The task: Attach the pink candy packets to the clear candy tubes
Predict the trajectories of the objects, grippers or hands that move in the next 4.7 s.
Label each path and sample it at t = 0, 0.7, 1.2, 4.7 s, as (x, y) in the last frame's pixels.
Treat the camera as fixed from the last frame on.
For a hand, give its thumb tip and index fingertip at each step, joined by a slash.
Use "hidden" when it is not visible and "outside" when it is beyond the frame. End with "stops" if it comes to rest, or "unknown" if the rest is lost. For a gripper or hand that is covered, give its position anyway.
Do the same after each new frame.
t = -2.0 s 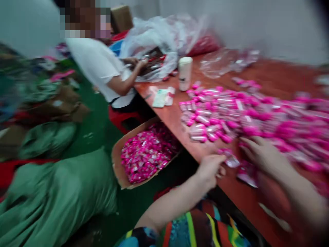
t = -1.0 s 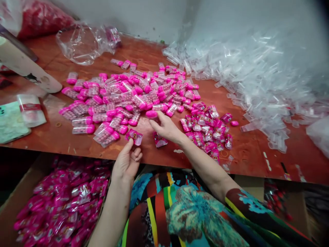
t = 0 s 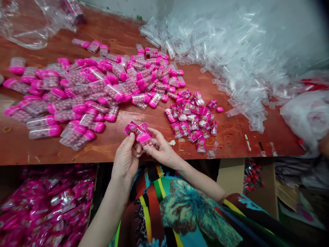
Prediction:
pink printed candy packet: (134, 130) (142, 132) (140, 132) hidden
clear candy tube with pink cap: (155, 99) (155, 99) (155, 99) (157, 138)
left hand: (136, 130)/(137, 142) (152, 137)/(150, 142) (154, 138)/(152, 145) unknown
right hand: (141, 147)/(145, 129) (147, 145)/(150, 129) (154, 142)/(151, 132) (155, 138)/(150, 136)

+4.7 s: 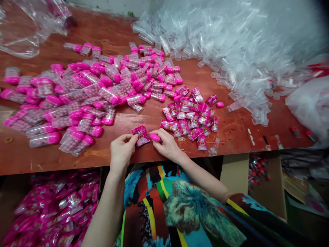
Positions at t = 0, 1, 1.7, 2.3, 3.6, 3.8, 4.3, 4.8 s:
pink printed candy packet: (141, 137) (140, 139) (140, 138) (136, 140) (134, 137) (134, 139) (139, 141) (145, 142)
clear candy tube with pink cap: (156, 139) (159, 136) (157, 134) (153, 144) (147, 148) (147, 149) (146, 146) (145, 144)
right hand: (154, 139)/(149, 137) (149, 139)/(149, 134) (145, 136)/(149, 130) (153, 139)/(151, 138) (150, 150)/(147, 138) stops

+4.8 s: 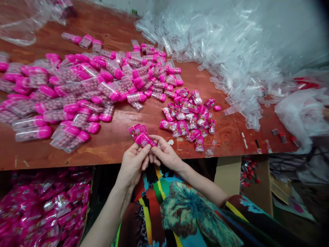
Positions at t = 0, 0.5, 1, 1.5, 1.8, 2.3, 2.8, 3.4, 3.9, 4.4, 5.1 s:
pink printed candy packet: (144, 141) (154, 136) (161, 132) hidden hidden hidden hidden hidden hidden hidden hidden
clear candy tube with pink cap: (147, 142) (155, 136) (161, 132) hidden hidden hidden hidden hidden hidden hidden hidden
pink printed candy packet: hidden (136, 133) (136, 133) (136, 137) (123, 141) (109, 145) (76, 151) (87, 163) (95, 150) (118, 142) (123, 138)
clear candy tube with pink cap: hidden hidden hidden hidden hidden hidden hidden (108, 131) (122, 138) (138, 137) (139, 147)
left hand: (154, 145)/(151, 148) (133, 139)/(133, 143) (139, 135)/(136, 147) (139, 137)/(134, 149) (124, 138)/(120, 151) (107, 140)/(108, 157) (66, 156)/(74, 167) (82, 160)/(87, 170) (88, 143)/(93, 158) (115, 133)/(117, 148) (123, 133)/(129, 147)
right hand: (150, 148)/(146, 138) (141, 143)/(139, 132) (144, 143)/(138, 136) (140, 135)/(138, 126) (139, 135)/(141, 124) (113, 143)/(104, 138) (91, 143)/(90, 139) (95, 147)/(101, 134) (114, 137)/(117, 130) (133, 131)/(137, 130) (136, 141)/(134, 136)

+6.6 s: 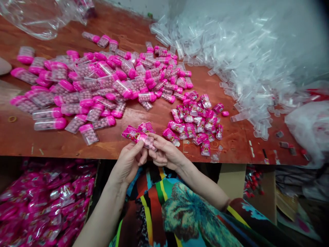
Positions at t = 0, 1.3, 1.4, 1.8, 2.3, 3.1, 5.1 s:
pink printed candy packet: (134, 134) (149, 143) (149, 143) hidden hidden hidden hidden
pink printed candy packet: hidden (146, 130) (146, 130) (146, 130) (144, 130) (77, 161) (120, 163)
clear candy tube with pink cap: (89, 134) (89, 134) (89, 134) (89, 134) (89, 134) (89, 134) (149, 142)
left hand: (147, 139)/(146, 154) (156, 145)/(147, 134) (156, 145)/(149, 136) (142, 139)/(139, 137) (143, 130)/(138, 135) (85, 149)/(93, 164) (129, 152)/(134, 161)
right hand: (150, 142)/(144, 137) (154, 146)/(150, 140) (155, 146)/(150, 140) (177, 131)/(180, 117) (152, 130)/(147, 124) (98, 146)/(88, 148) (137, 147)/(139, 137)

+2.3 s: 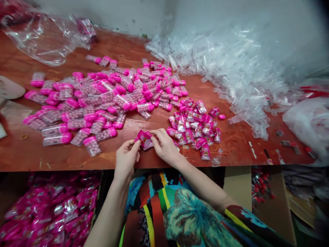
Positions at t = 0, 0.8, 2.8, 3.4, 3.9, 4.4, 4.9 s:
pink printed candy packet: (144, 139) (84, 171) (122, 170) (139, 142) (138, 146) (140, 149) (142, 145)
clear candy tube with pink cap: (93, 145) (93, 145) (149, 150) (153, 148) (153, 151) (156, 151) (155, 154)
left hand: (143, 138)/(139, 143) (91, 160)/(98, 173) (130, 160)/(136, 168) (139, 138)/(140, 151) (140, 141)/(140, 156) (144, 145)/(142, 157) (151, 147)/(149, 160)
right hand: (151, 137)/(147, 132) (102, 156)/(93, 159) (138, 155)/(140, 145) (151, 149)/(149, 143) (151, 149)/(150, 143) (155, 148)/(152, 140) (147, 158)/(149, 140)

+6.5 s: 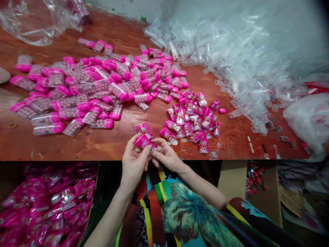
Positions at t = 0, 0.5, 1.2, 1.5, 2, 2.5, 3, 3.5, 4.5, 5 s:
pink printed candy packet: (144, 143) (186, 108) hidden hidden hidden hidden hidden hidden hidden hidden
clear candy tube with pink cap: (147, 144) (186, 108) hidden hidden hidden hidden hidden hidden hidden hidden
pink printed candy packet: (143, 128) (143, 128) (141, 133) (136, 132) (104, 141) (90, 139) (124, 133) (137, 130) stops
clear candy tube with pink cap: (103, 123) (103, 123) (103, 123) (103, 123) (103, 123) (121, 126) (145, 130) (149, 141) stops
left hand: (152, 144)/(142, 134) (136, 139)/(134, 138) (142, 137)/(141, 148) (142, 138)/(138, 151) (110, 139)/(110, 153) (95, 141)/(94, 143) (129, 133)/(128, 135) (140, 133)/(141, 145) (151, 138)/(149, 144) (151, 138)/(150, 146)
right hand: (151, 153)/(149, 143) (176, 129)/(180, 113) (147, 144)/(141, 138) (144, 138)/(143, 127) (115, 129)/(110, 128) (112, 138)/(110, 137) (145, 128)/(143, 128) (147, 138)/(145, 128) (149, 146)/(148, 133) (151, 142)/(147, 133)

